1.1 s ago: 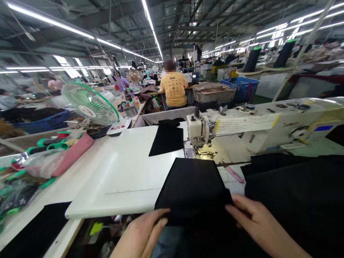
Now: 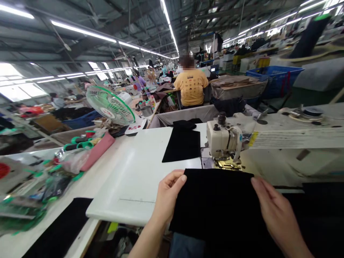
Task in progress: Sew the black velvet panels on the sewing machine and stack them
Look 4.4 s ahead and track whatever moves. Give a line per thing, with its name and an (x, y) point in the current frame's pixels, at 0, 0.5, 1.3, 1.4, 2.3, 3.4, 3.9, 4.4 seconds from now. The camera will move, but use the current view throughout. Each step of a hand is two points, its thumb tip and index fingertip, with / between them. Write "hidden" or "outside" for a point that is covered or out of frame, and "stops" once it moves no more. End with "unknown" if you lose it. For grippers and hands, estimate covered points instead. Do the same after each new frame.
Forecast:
black velvet panel: (218, 206) (215, 212) (218, 210) (219, 212) (193, 212) (202, 196) (198, 174) (194, 146)
left hand: (187, 176)/(188, 177) (186, 175)/(184, 174) (184, 173)/(174, 174) (185, 174)/(174, 176) (189, 162)/(190, 163) (212, 163)/(212, 156) (221, 209)/(227, 202) (212, 169)/(218, 170)
right hand: (248, 179)/(244, 177) (255, 188)/(253, 183) (254, 184)/(254, 183) (256, 183)/(254, 183) (232, 236)/(235, 244) (245, 234)/(233, 230) (234, 209)/(222, 201) (341, 256)/outside

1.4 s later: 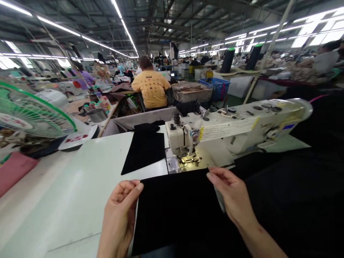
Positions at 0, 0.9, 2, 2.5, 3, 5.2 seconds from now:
black velvet panel: (177, 214) (154, 226) (165, 203) (160, 180) (155, 151) (137, 154)
left hand: (144, 185)/(132, 191) (149, 170)/(149, 171) (176, 164)/(175, 158) (185, 207)/(190, 198) (176, 170)/(182, 170) unknown
right hand: (207, 173)/(207, 173) (195, 231)/(197, 237) (205, 222)/(197, 223) (196, 202)/(186, 199) (256, 207)/(255, 181) (224, 222)/(220, 227)

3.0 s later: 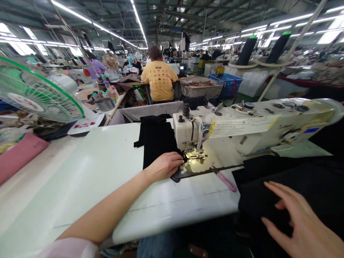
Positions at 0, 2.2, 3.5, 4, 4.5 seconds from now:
black velvet panel: (160, 143) (136, 144) stops
black velvet panel: hidden (183, 221) (183, 208) (183, 209) (182, 205)
right hand: (265, 212)/(267, 185) (229, 224)/(224, 228) unknown

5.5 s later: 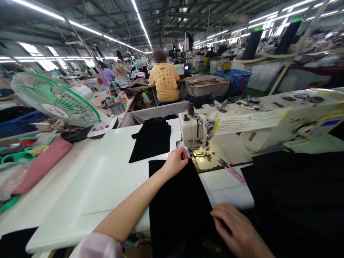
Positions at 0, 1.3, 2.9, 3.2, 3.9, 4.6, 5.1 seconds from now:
black velvet panel: (178, 203) (171, 156) (150, 150) stops
black velvet panel: hidden hidden (290, 208) (188, 131) (189, 210) (187, 196) (185, 198)
left hand: (185, 159)/(185, 159) (191, 176)/(197, 175) (213, 170)/(206, 167) (106, 90)/(122, 97) (148, 222)/(154, 224) (165, 169)/(165, 166) (156, 168)/(157, 171)

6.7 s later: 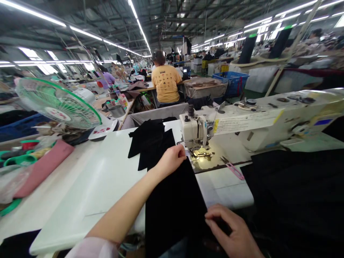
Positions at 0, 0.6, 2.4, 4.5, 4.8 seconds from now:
black velvet panel: (173, 204) (178, 190) (159, 139) (160, 160) (160, 160)
black velvet panel: hidden hidden (324, 198) (340, 217) (260, 223)
left hand: (183, 158)/(182, 158) (188, 153)/(188, 150) (177, 150)/(178, 146) (286, 206)/(289, 162) (239, 194)/(229, 154)
right hand: (211, 220)/(208, 223) (216, 206)/(206, 206) outside/(337, 152) unknown

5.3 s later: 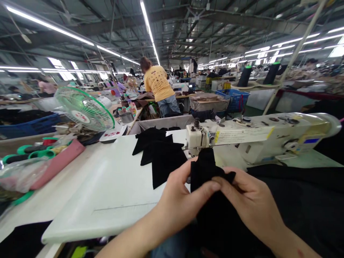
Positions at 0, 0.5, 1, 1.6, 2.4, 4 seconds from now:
black velvet panel: (215, 204) (204, 209) (198, 212) (188, 204) (188, 205) (193, 200)

